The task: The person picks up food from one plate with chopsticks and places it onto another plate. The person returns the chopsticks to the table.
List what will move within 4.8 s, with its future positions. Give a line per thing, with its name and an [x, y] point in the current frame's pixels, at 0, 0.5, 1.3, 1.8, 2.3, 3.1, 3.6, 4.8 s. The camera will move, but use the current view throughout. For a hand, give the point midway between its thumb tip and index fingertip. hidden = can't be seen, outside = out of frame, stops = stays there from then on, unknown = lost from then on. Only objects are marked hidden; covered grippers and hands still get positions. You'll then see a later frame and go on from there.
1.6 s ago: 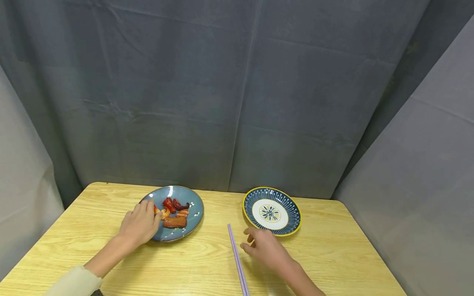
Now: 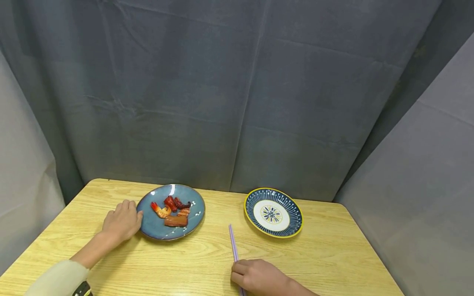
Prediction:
pair of purple chopsticks: [236, 260] [237, 260] [237, 258] [240, 261] [239, 265] [258, 249] [259, 228] [259, 217]
right hand: [243, 277] [243, 277] [242, 276] [242, 278] [243, 266] [254, 242] [260, 221] [260, 211]

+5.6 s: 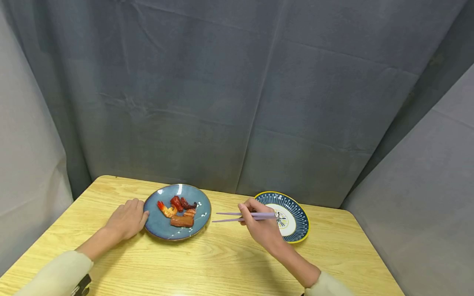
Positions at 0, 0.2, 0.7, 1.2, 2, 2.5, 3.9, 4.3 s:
pair of purple chopsticks: [246, 217] [238, 217] [225, 219] [215, 221] [206, 222] [199, 218] [229, 203] [251, 199]
brown rectangular slice of meat: [182, 221] [182, 221] [182, 221] [182, 221] [182, 220] [182, 214] [204, 205] [222, 199]
right hand: [246, 209] [240, 209] [225, 213] [216, 216] [208, 216] [203, 211] [235, 194] [256, 191]

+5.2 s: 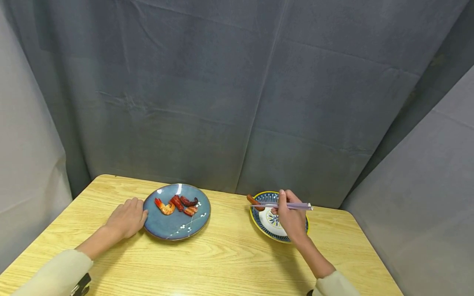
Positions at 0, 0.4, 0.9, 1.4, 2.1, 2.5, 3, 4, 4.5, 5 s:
pair of purple chopsticks: hidden [284, 208] [287, 212] [287, 213] [287, 212] [287, 214] [288, 213] [278, 206] [256, 201] [234, 202]

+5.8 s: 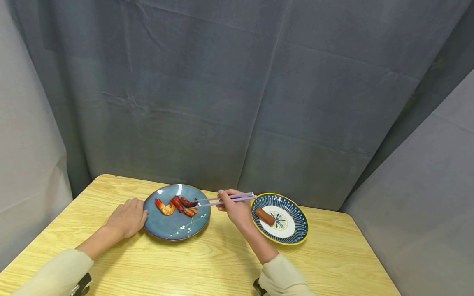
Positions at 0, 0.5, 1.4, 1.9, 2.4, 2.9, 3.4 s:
pair of purple chopsticks: [224, 201] [220, 200] [214, 199] [213, 198] [215, 197] [220, 196] [230, 194]
dark red curved octopus tentacle: [189, 204] [189, 204] [189, 203] [188, 203] [190, 204] [193, 201] [199, 196]
right hand: [226, 193] [222, 193] [216, 191] [217, 189] [220, 189] [225, 186] [233, 184]

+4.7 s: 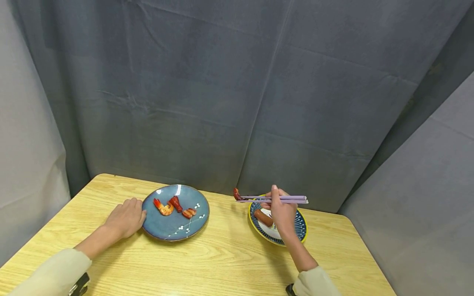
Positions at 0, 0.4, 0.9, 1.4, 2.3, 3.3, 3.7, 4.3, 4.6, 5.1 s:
pair of purple chopsticks: [273, 199] [282, 202] [292, 206] [298, 210] [297, 212] [298, 211] [299, 206] [279, 204] [269, 204] [255, 202]
dark red curved octopus tentacle: [238, 197] [248, 198] [258, 203] [266, 206] [266, 210] stops
right hand: [276, 189] [286, 192] [295, 196] [302, 200] [301, 203] [302, 201] [300, 197] [280, 194] [268, 195] [255, 195]

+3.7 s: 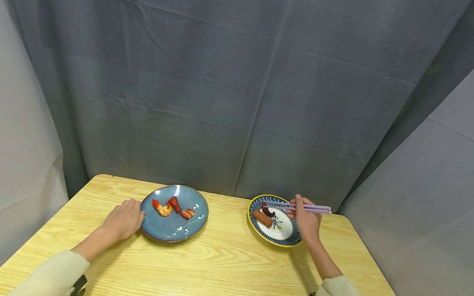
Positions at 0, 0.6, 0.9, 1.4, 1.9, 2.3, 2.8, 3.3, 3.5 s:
pair of purple chopsticks: [298, 206] [279, 204] [268, 204] [254, 203] [240, 204] [231, 203] [225, 202] [219, 201] [217, 201]
right hand: [300, 197] [279, 194] [267, 195] [254, 195] [241, 195] [233, 196] [225, 194] [220, 194] [218, 193]

